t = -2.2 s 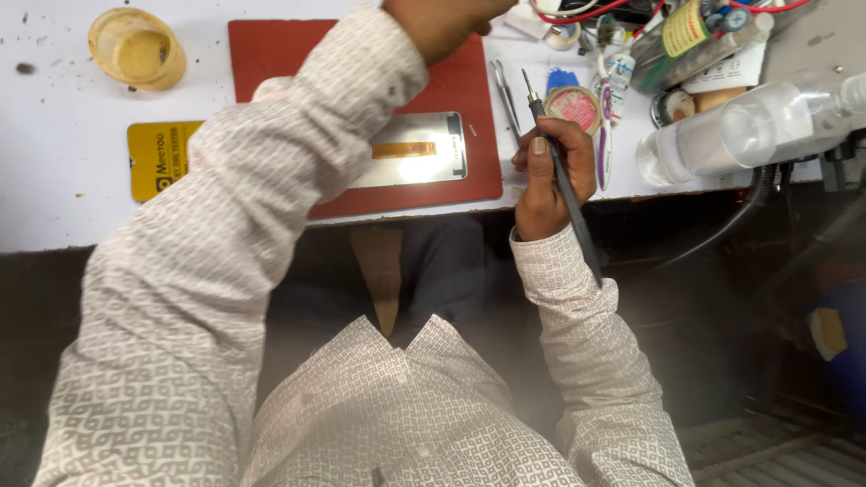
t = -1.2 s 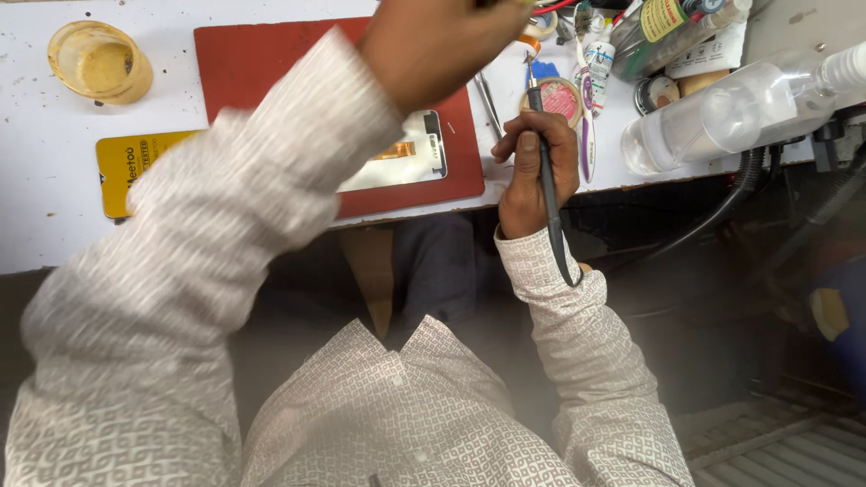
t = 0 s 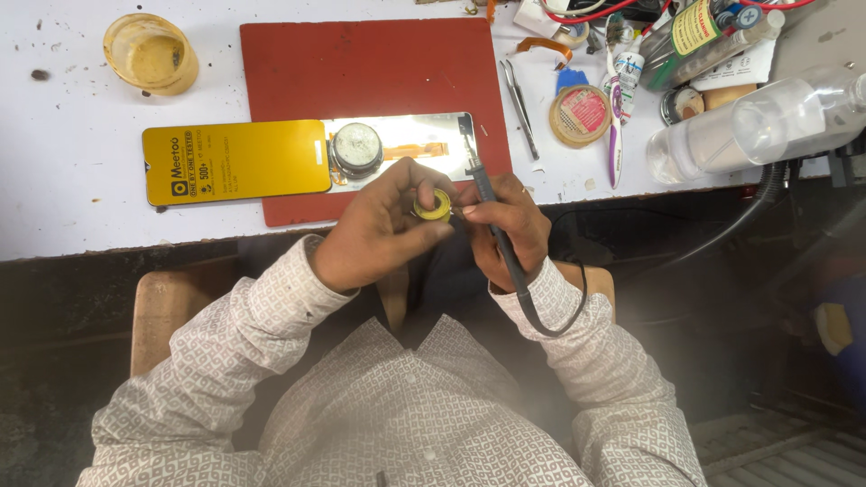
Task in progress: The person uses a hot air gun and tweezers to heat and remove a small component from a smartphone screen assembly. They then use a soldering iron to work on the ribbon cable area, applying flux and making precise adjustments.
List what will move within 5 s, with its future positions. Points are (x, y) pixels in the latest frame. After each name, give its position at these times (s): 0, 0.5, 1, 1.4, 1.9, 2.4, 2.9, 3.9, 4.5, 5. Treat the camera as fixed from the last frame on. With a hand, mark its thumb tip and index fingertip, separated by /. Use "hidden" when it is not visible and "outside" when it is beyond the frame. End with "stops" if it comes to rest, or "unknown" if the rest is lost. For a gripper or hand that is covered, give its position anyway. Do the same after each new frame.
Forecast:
dark grey soldering iron: (490, 206) (564, 149) (537, 168) (541, 148) (551, 149) (570, 144) (532, 206) (521, 188) stops
small yellow solder wire spool: (432, 204) (374, 164) (371, 179) (381, 187) (388, 188) (389, 187) (391, 189) (383, 183) (392, 191) (393, 190)
left hand: (439, 232)/(441, 198) (401, 179)/(388, 146) (392, 177)/(387, 156) (400, 180)/(392, 163) (406, 184)/(400, 165) (407, 183)/(402, 164) (408, 187)/(403, 168) (407, 180)/(394, 164) (417, 189)/(403, 169) (418, 188)/(404, 168)
right hand: (461, 203)/(474, 204) (563, 172)/(561, 148) (582, 158)/(520, 148) (514, 138)/(519, 112) (525, 128)/(526, 114) (567, 126)/(549, 140) (526, 206)/(516, 185) (541, 174)/(513, 178) (534, 175)/(504, 183) (535, 176)/(505, 183)

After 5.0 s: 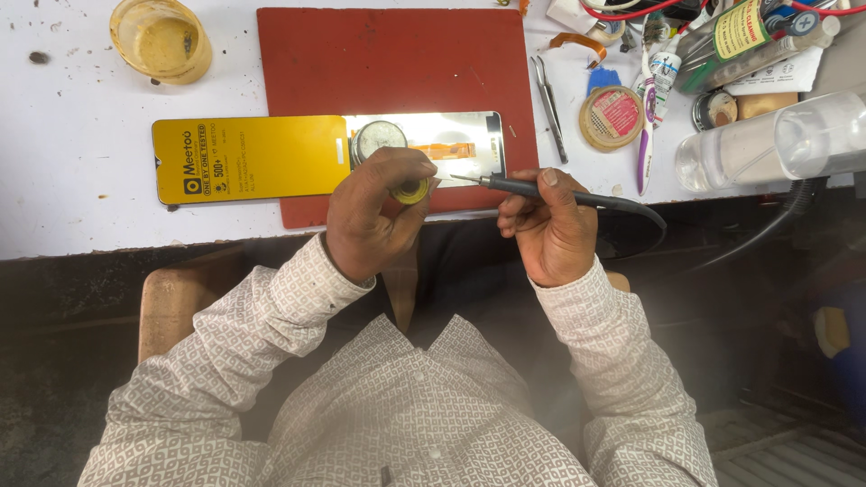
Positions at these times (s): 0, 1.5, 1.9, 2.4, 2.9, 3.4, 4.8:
dark grey soldering iron: (533, 189) (584, 182) (565, 194) (556, 204) (554, 204) (553, 203) (558, 211)
small yellow solder wire spool: (410, 188) (422, 207) hidden hidden hidden hidden hidden
left hand: (435, 186)/(423, 166) (435, 204)/(436, 187) (458, 310)/(473, 302) (386, 259)/(397, 233) stops
right hand: (555, 177)/(522, 182) (585, 171)/(568, 164) (544, 187)/(548, 172) (529, 199)/(537, 183) (529, 200)/(534, 183) (527, 199)/(534, 181) (534, 207)/(539, 190)

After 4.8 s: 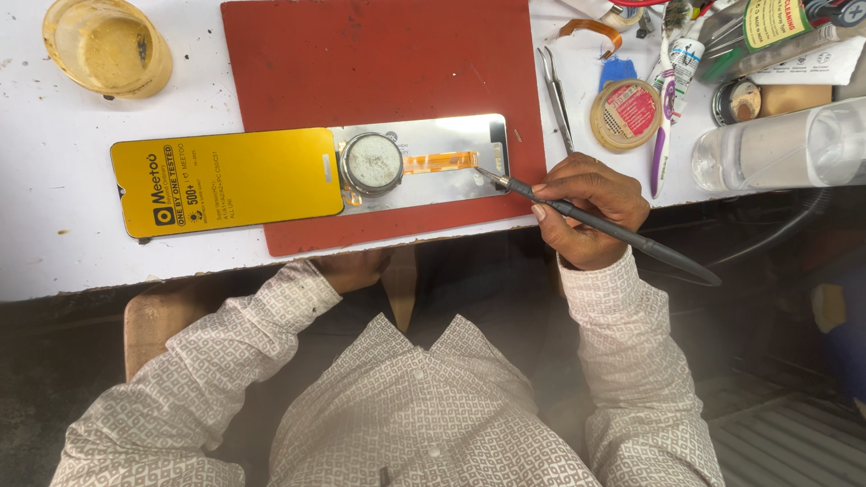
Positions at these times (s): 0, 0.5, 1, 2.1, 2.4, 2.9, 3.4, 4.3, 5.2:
dark grey soldering iron: (563, 208) (565, 206) (563, 205) (556, 190) (553, 193) (553, 198) (556, 199) (558, 204) (553, 197)
left hand: (384, 247)/(394, 221) (384, 251)/(396, 226) (384, 249)/(394, 225) (467, 242)/(458, 208) (459, 222)/(453, 193) (457, 224)/(450, 199) stops
right hand: (537, 204)/(543, 186) (537, 203)/(545, 182) (536, 200)/(542, 182) (529, 185)/(537, 170) (527, 190)/(534, 174) (527, 192)/(534, 176) (530, 195)/(537, 179) (532, 201)/(539, 182) (528, 192)/(535, 176)

